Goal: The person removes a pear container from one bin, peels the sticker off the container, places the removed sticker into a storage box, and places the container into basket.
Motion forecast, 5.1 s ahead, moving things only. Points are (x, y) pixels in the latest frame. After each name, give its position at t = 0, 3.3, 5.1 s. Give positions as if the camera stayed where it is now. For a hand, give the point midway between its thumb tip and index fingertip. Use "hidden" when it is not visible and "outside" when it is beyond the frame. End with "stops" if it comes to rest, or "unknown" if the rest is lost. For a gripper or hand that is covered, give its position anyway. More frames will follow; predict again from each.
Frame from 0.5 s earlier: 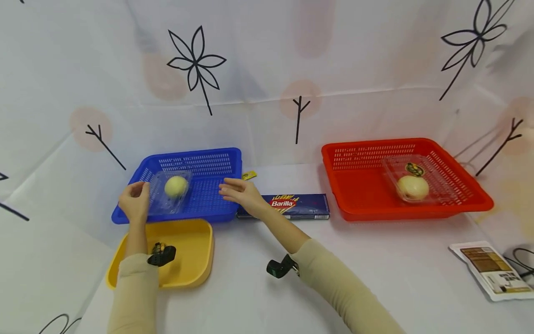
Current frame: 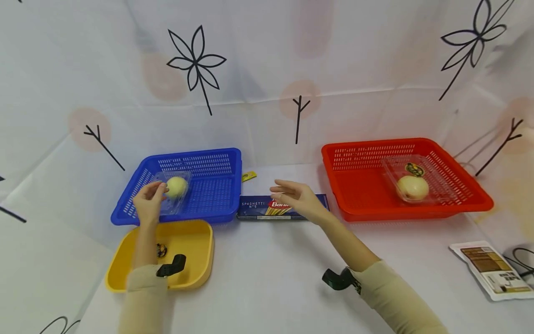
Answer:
clear plastic container with pear: (419, 180) (390, 180) (379, 170)
round black and gold sticker: (415, 169) (387, 171) (379, 157)
left hand: (170, 183) (389, 185) (366, 179)
right hand: (282, 189) (420, 182) (418, 173)

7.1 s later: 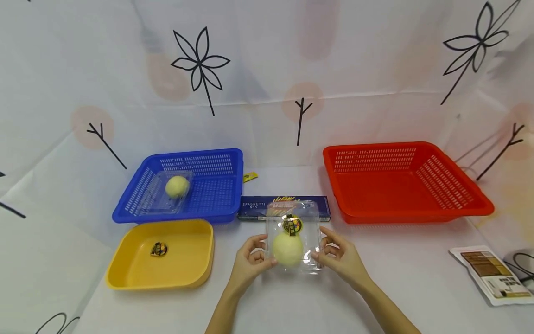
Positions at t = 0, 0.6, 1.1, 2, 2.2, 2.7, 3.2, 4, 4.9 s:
left hand: (279, 250) (282, 256) (288, 244) (301, 224) (300, 225) (299, 227) (299, 226) (296, 228) (289, 223)
right hand: (324, 243) (325, 251) (325, 241) (319, 231) stops

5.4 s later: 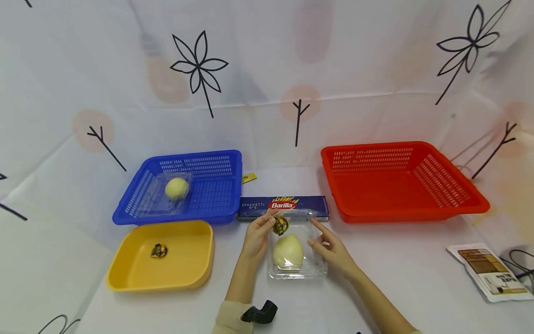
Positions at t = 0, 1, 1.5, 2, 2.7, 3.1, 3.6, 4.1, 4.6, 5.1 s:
clear plastic container with pear: (297, 245) (297, 245) (297, 245) (297, 245) (297, 244) (297, 245) (297, 245) (296, 245) (296, 244) (288, 232)
round black and gold sticker: (280, 225) (245, 240) (192, 255) (188, 261) stops
left hand: (282, 220) (246, 236) (195, 250) (195, 258) (194, 243) (219, 233) (276, 238) (285, 239) (284, 238) (274, 226)

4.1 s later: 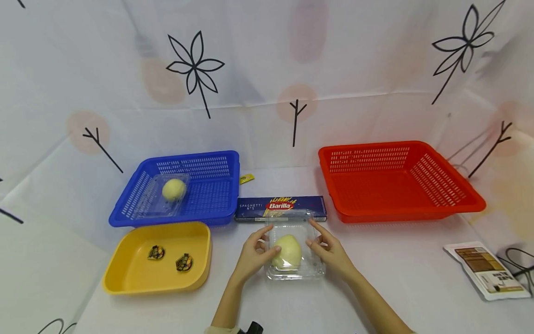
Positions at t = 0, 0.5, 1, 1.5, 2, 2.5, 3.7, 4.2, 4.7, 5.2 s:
clear plastic container with pear: (295, 246) (294, 245) (286, 233) (262, 208) (233, 187) (214, 174) (208, 185) stops
left hand: (283, 239) (282, 238) (272, 227) (248, 204) (219, 184) (198, 174) (196, 184) (196, 186) stops
right hand: (317, 233) (322, 237) (315, 224) (292, 201) (262, 183) (237, 173) (225, 186) (222, 188) (220, 197) (215, 196)

